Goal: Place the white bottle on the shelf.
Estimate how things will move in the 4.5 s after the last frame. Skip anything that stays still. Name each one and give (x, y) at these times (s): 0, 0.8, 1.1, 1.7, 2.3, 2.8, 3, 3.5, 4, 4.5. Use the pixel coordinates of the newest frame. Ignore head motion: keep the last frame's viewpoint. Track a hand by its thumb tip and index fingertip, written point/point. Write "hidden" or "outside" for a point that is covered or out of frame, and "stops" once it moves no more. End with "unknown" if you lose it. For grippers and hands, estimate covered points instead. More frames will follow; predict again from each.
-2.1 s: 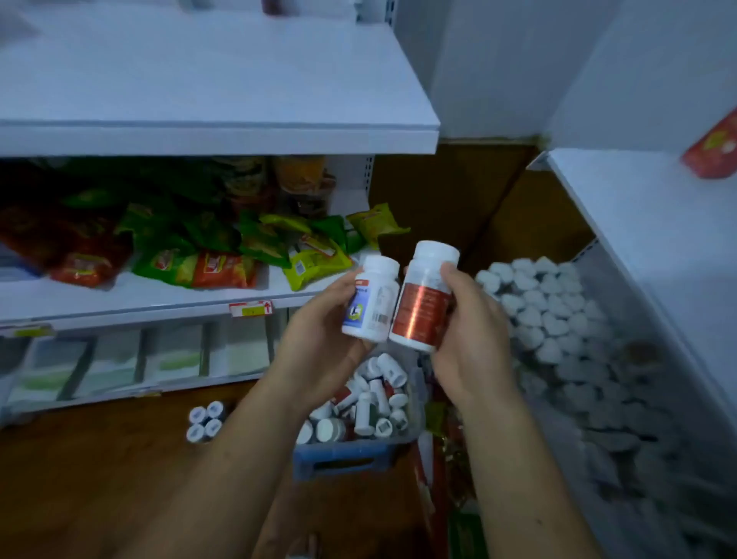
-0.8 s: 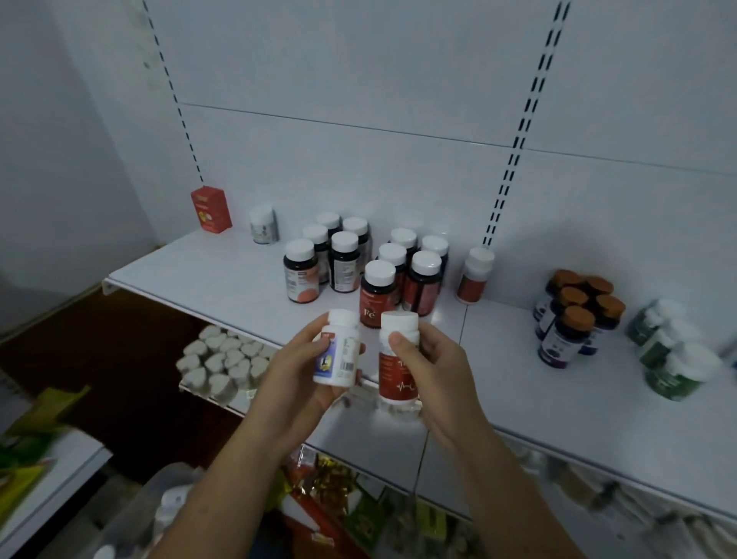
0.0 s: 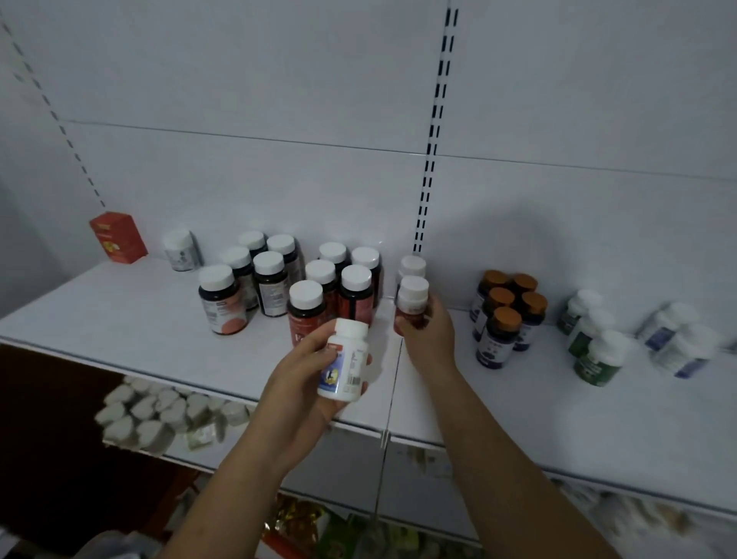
white bottle with blue label: (344, 361) (369, 320) (462, 335) (728, 449) outside (727, 383) (719, 378) (709, 377) stops
left hand: (342, 355)/(350, 327) (358, 325)/(365, 289) (446, 341)/(458, 301) (664, 460)/(665, 394) outside outside/(722, 366) outside/(729, 369) outside/(722, 370) (609, 452)/(546, 391) outside
right hand: (399, 322)/(412, 295) (396, 307)/(385, 304) (464, 341)/(468, 321) (722, 458)/outside outside (728, 401)/outside (727, 398)/(728, 365) (729, 404)/outside (669, 453)/(639, 384) outside

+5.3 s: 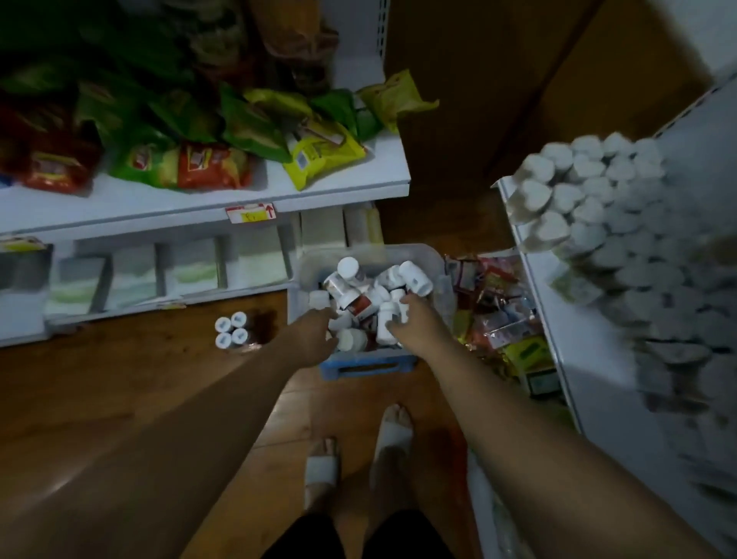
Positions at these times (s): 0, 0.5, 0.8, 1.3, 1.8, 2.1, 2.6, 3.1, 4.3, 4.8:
white bottle with blue label: hidden hidden (328, 302) (354, 158) hidden hidden hidden hidden hidden hidden
white bottle with red label: hidden (348, 341) (357, 311) (427, 175) hidden hidden hidden hidden hidden hidden
left hand: (335, 343)/(331, 322) (329, 351)/(343, 332) (342, 315)/(344, 295) (339, 113)/(382, 146) unknown
right hand: (385, 324)/(400, 302) (351, 335)/(341, 329) (355, 321)/(351, 294) (457, 145)/(399, 173) unknown

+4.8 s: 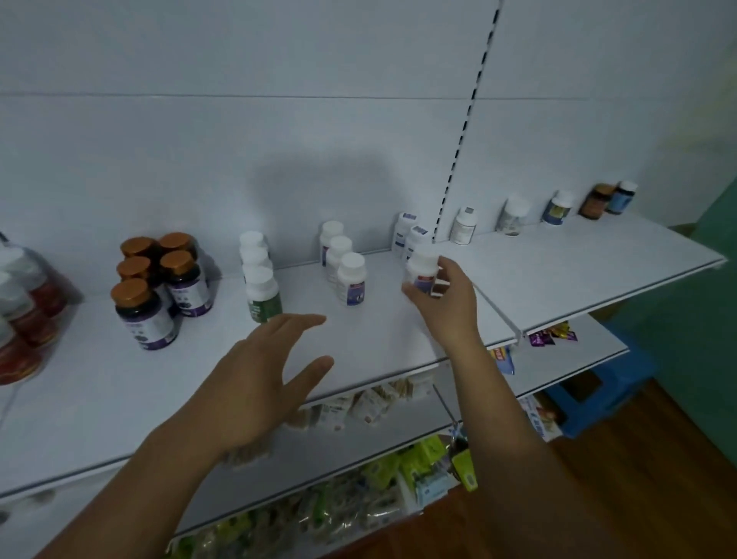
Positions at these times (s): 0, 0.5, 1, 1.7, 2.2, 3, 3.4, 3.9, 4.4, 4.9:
white bottle with blue label: (421, 270) (426, 267) (358, 302) stops
left hand: (328, 360)/(326, 314) (308, 351)/(308, 313) (297, 363)/(299, 324) (268, 361)/(270, 321) (60, 382)/(46, 328) unknown
right hand: (405, 286)/(425, 261) (411, 283)/(426, 269) (352, 325)/(360, 297) (354, 323)/(364, 293) (166, 341)/(179, 284) unknown

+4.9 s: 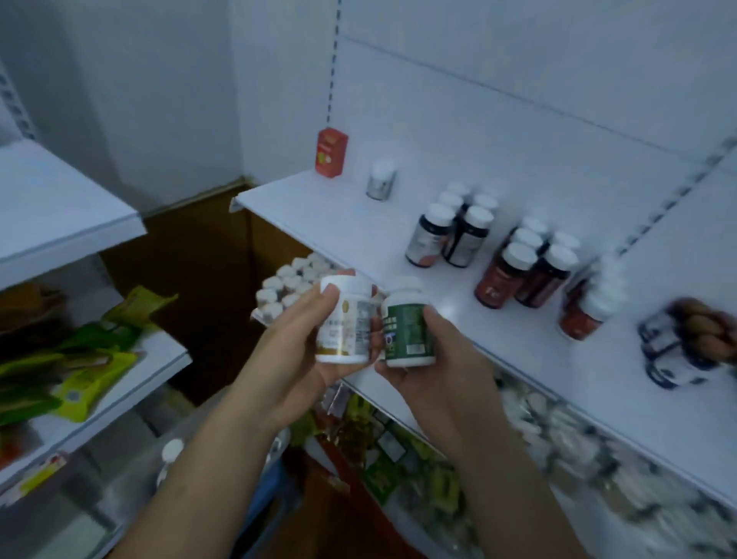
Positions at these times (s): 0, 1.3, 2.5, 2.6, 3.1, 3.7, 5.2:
white bottle with gold label: (346, 319) outside outside outside outside outside outside
white bottle with green label: (407, 326) outside outside stops
left hand: (340, 289)/(362, 283) outside outside outside outside outside outside
right hand: (424, 310)/(385, 305) outside outside outside outside outside outside

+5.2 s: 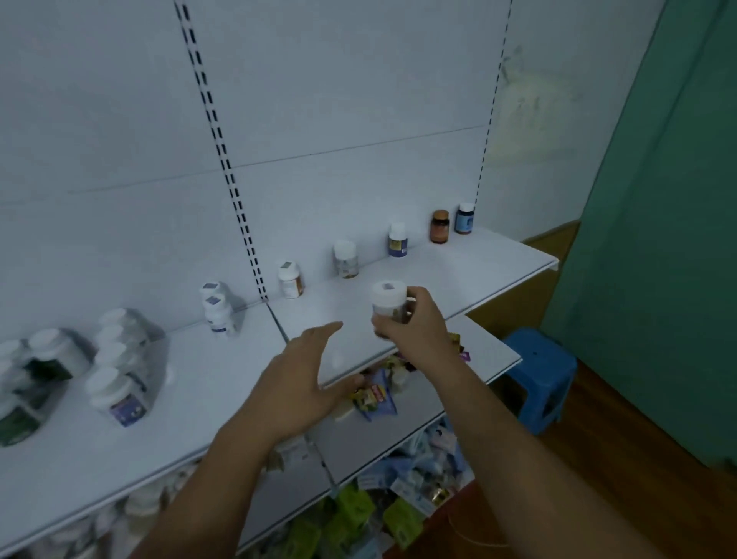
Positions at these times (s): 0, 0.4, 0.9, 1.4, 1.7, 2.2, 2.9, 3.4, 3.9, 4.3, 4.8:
white bottle with gold label: (389, 307) (357, 277) (357, 269) (361, 265) (361, 265) hidden hidden hidden hidden hidden hidden
left hand: (364, 375)/(341, 316) (344, 310)/(322, 279) (354, 280)/(333, 254) (355, 284)/(325, 263) (328, 328)/(275, 318) outside unknown
right hand: (373, 320)/(395, 293) (346, 291)/(361, 272) (352, 285)/(361, 268) (363, 277)/(373, 249) (328, 313)/(304, 279) outside unknown

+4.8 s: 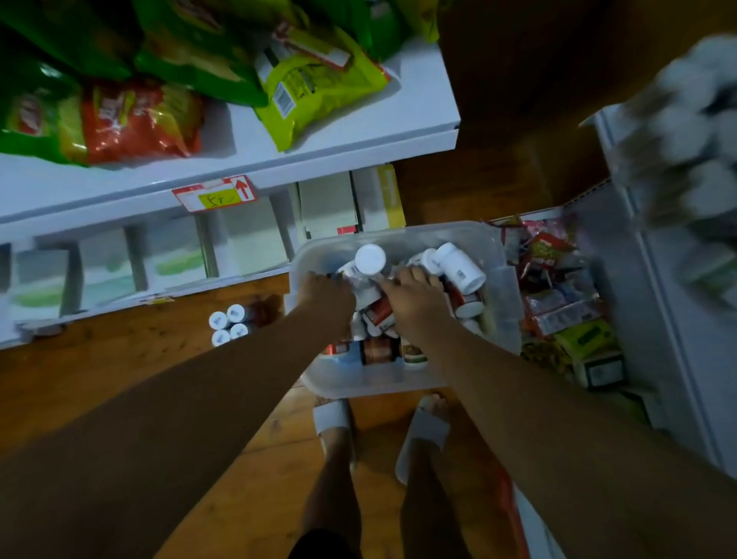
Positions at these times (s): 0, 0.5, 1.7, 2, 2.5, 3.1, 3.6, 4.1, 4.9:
left hand: (341, 318)/(336, 287) (372, 310)/(370, 264) unknown
right hand: (389, 318)/(382, 275) (404, 311)/(431, 259) unknown

